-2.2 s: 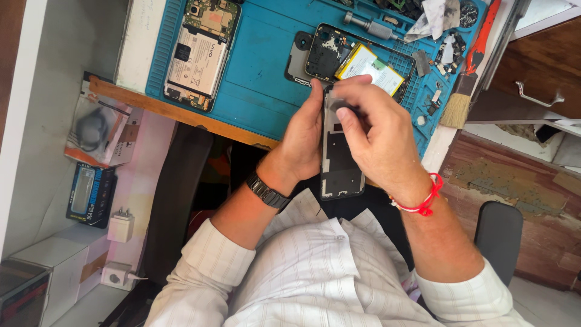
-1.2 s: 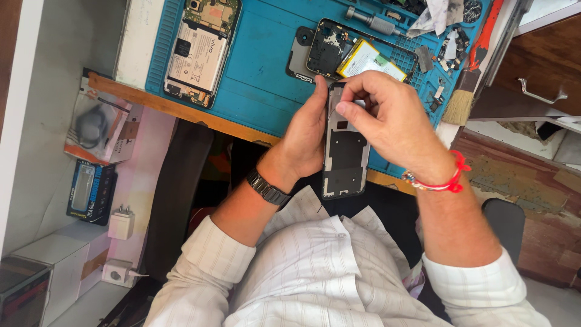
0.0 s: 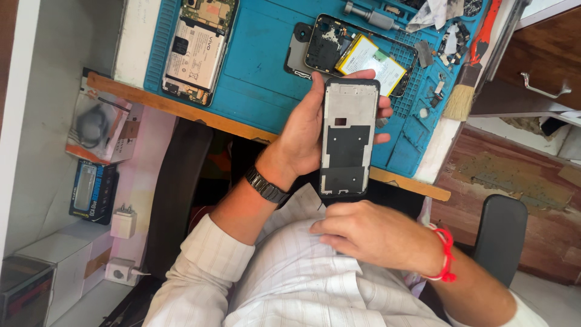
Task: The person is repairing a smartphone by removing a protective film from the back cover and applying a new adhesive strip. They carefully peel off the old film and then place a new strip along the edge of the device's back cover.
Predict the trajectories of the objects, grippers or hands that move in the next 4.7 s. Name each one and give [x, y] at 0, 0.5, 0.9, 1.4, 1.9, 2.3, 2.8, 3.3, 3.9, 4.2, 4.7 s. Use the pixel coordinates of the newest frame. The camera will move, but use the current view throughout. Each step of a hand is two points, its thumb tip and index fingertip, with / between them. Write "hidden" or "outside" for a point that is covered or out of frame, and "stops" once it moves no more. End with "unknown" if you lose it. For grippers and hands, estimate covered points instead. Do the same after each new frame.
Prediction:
black and silver phone frame: [348, 139] [346, 136] [343, 134] [344, 135] [344, 136] [345, 135] [344, 135] [346, 132] [346, 129] stops
small dark scraper blade: hidden [346, 103] [334, 79] [336, 79] [333, 87] [332, 83] [336, 79] [331, 115] [326, 112] [326, 121] hidden
left hand: [312, 69]/[374, 72] [312, 68]/[369, 73] [313, 72]/[363, 80] [315, 74]/[364, 82] [317, 73]/[363, 83] [318, 73]/[363, 81] [317, 74]/[362, 87] [310, 66]/[367, 70] [307, 65]/[367, 64] [306, 65]/[365, 64] [302, 63]/[361, 62]
right hand: [325, 238]/[315, 228] [352, 110]/[351, 95] [340, 85]/[342, 74] [342, 84]/[342, 77] [339, 90]/[338, 83] [339, 84]/[339, 76] [343, 80]/[348, 72] [339, 114]/[338, 106] [331, 115]/[330, 109] [331, 121]/[329, 114] [328, 123]/[326, 118]

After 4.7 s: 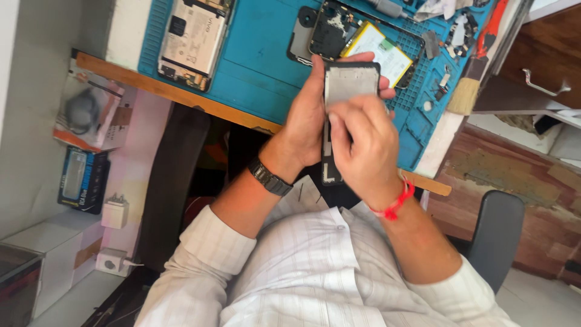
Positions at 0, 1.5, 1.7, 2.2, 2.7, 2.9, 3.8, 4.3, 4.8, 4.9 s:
black and silver phone frame: [350, 124] [343, 116] [343, 117] [341, 116] [344, 118] [343, 122] [349, 130] [346, 125] stops
left hand: [308, 56]/[369, 57] [298, 55]/[358, 49] [298, 54]/[356, 49] [299, 55]/[357, 51] [305, 55]/[360, 51] [305, 56]/[360, 53] [318, 60]/[372, 67] [312, 59]/[367, 61] [306, 56]/[363, 56] [306, 56]/[362, 56]
right hand: [334, 120]/[333, 114] [331, 158]/[328, 150] [331, 176]/[327, 168] [330, 179]/[326, 171] [329, 141]/[329, 134] [327, 162]/[327, 157] [337, 106]/[339, 99] [329, 150]/[327, 139] [327, 180]/[328, 171] [330, 163]/[330, 153]

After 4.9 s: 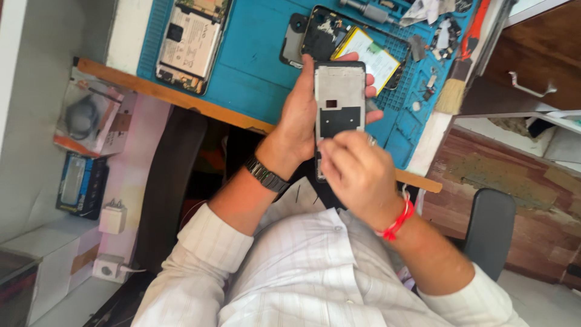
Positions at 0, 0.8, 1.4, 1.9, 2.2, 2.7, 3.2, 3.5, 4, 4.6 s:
black and silver phone frame: [340, 120] [356, 186] [374, 160] [376, 126] stops
left hand: [301, 55]/[355, 53] [352, 142]/[380, 148] [307, 110]/[378, 126] [324, 83]/[371, 103] [324, 83]/[368, 104] [325, 85]/[368, 107] [328, 88]/[365, 110] [328, 89]/[365, 108] [327, 86]/[367, 105] [328, 88]/[370, 103]
right hand: [326, 157]/[326, 147] [443, 228]/[436, 223] [407, 235]/[399, 226] [345, 116]/[343, 106] [339, 116]/[340, 105] [339, 118]/[338, 105] [337, 114]/[339, 103] [340, 106]/[341, 98] [337, 110]/[338, 101] [338, 112]/[339, 103]

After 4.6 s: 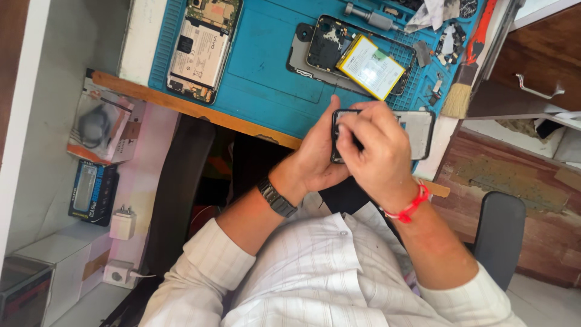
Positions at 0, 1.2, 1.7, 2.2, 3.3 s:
black and silver phone frame: [382, 135] [385, 134] [382, 131] [383, 125] [368, 114]
left hand: [332, 98]/[375, 112] [331, 100]/[374, 116] [332, 95]/[381, 102] [329, 92]/[378, 98] [299, 84]/[359, 71]
right hand: [342, 123]/[343, 115] [348, 118]/[354, 114] [365, 113]/[373, 112] [352, 116]/[359, 114] [393, 275]/[393, 261]

